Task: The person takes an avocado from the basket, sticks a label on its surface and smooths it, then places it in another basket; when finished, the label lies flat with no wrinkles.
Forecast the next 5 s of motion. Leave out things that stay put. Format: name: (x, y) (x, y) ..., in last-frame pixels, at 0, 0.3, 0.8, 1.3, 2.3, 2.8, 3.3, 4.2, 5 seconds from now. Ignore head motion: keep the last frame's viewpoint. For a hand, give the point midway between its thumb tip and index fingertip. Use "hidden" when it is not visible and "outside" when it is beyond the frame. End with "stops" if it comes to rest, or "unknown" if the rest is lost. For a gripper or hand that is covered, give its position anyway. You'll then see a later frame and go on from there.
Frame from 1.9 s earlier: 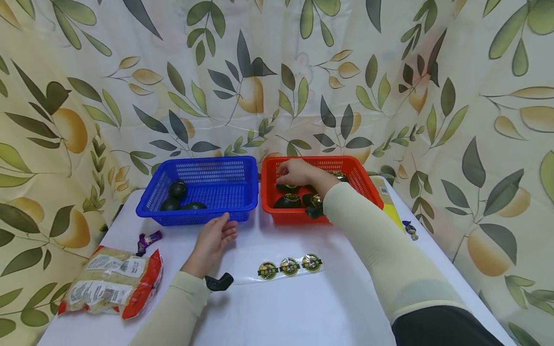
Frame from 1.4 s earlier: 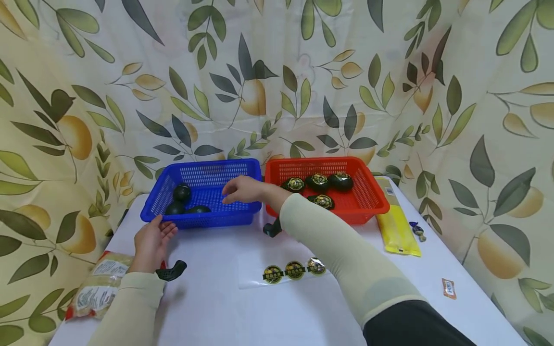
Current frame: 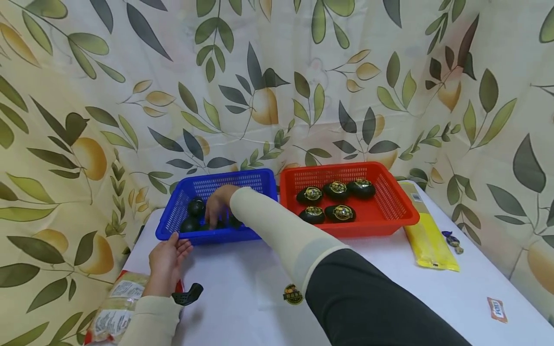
dark green avocado: (217, 224) (221, 222) (217, 209) (269, 245) (275, 250) stops
round black and gold label: (293, 294) (293, 294) (293, 294) (293, 294) (293, 294) (292, 291) (291, 296) (281, 257) (277, 246)
left hand: (186, 234) (186, 234) (187, 234) (187, 233) (203, 237) (291, 294) (293, 294) (285, 262) (278, 247)
right hand: (218, 227) (219, 226) (227, 209) (278, 245) (305, 249) (302, 293) (303, 291) (298, 251) (294, 242)

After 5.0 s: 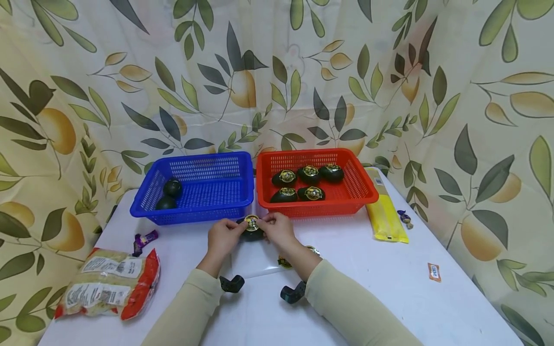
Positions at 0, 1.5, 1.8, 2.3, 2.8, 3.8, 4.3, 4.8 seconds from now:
dark green avocado: (251, 231) (250, 231) (253, 230) (270, 233) (329, 195) (331, 186) stops
round black and gold label: (252, 224) (251, 225) (253, 225) (271, 231) (333, 192) (329, 183) (336, 183) (336, 183)
left hand: (253, 225) (255, 224) (254, 225) (262, 220) (286, 205) (285, 205) (278, 211) (187, 208)
right hand: (269, 221) (257, 228) (258, 228) (279, 234) (341, 194) (339, 184) (326, 174) (251, 184)

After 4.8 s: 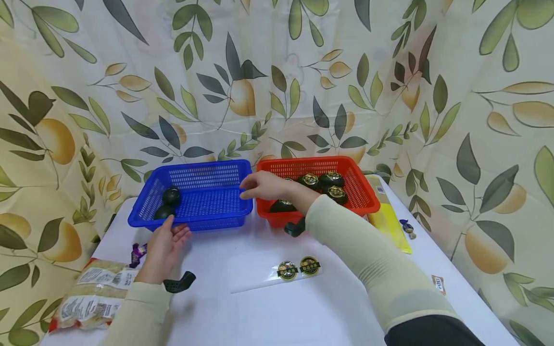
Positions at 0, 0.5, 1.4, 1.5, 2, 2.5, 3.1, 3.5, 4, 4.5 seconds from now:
dark green avocado: (171, 196) (171, 196) (175, 199) (176, 200) (177, 201) (189, 198) (244, 206) (278, 229) (271, 235) (271, 233)
left hand: (185, 217) (164, 221) (164, 222) (164, 222) (163, 222) (165, 222) (164, 222) (164, 221) (169, 223) (271, 264)
right hand: (251, 193) (198, 198) (177, 193) (176, 197) (181, 204) (193, 200) (252, 206) (284, 229) (283, 235) (297, 256)

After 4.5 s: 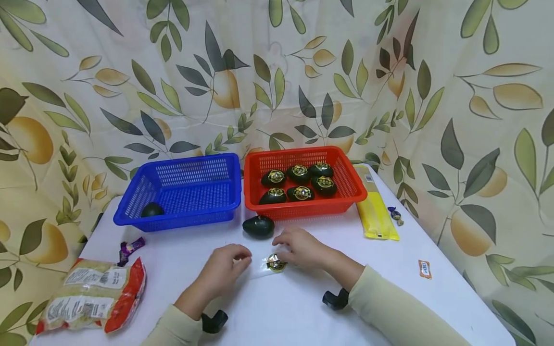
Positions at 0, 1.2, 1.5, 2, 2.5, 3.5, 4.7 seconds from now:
dark green avocado: (258, 227) (258, 227) (258, 227) (260, 229) (261, 230) (257, 232) (272, 229)
round black and gold label: (276, 261) (267, 244) (262, 227) (261, 224) (262, 225) (258, 226) (276, 225)
left hand: (259, 257) (271, 247) (265, 233) (265, 226) (271, 223) (265, 227) (268, 215)
right hand: (285, 248) (281, 237) (279, 228) (278, 223) (274, 223) (266, 226) (279, 227)

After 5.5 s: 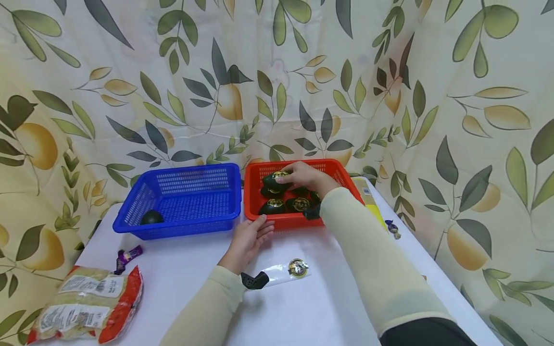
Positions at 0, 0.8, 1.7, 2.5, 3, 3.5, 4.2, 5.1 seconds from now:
dark green avocado: (277, 182) (276, 197) stops
dark green avocado: (151, 218) (151, 218) (151, 218) (156, 219) (156, 218) (155, 217) (210, 209) (270, 236)
round black and gold label: (280, 176) (279, 195) stops
left hand: (275, 216) (275, 216) (154, 225) stops
right hand: (287, 179) (287, 188) (209, 204) (159, 217) unknown

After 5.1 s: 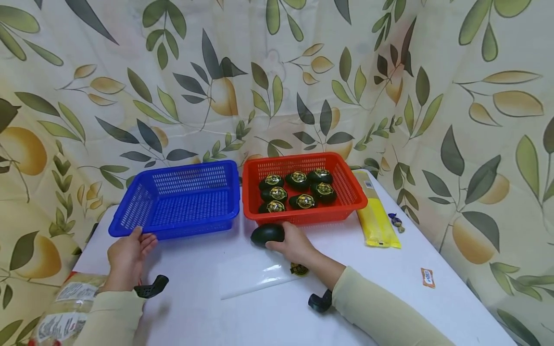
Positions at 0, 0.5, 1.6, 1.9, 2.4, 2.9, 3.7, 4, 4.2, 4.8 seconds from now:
round black and gold label: (299, 268) (299, 268) (290, 260) (280, 249) (271, 231) (270, 233) (267, 232) (265, 234) (267, 234) (271, 237)
left hand: (152, 228) (257, 256) (294, 261) (284, 251) (275, 233) stops
right hand: (280, 234) (298, 240) (301, 253) (295, 240) (290, 230) (286, 229) (274, 234) (273, 234) (275, 232) (279, 235)

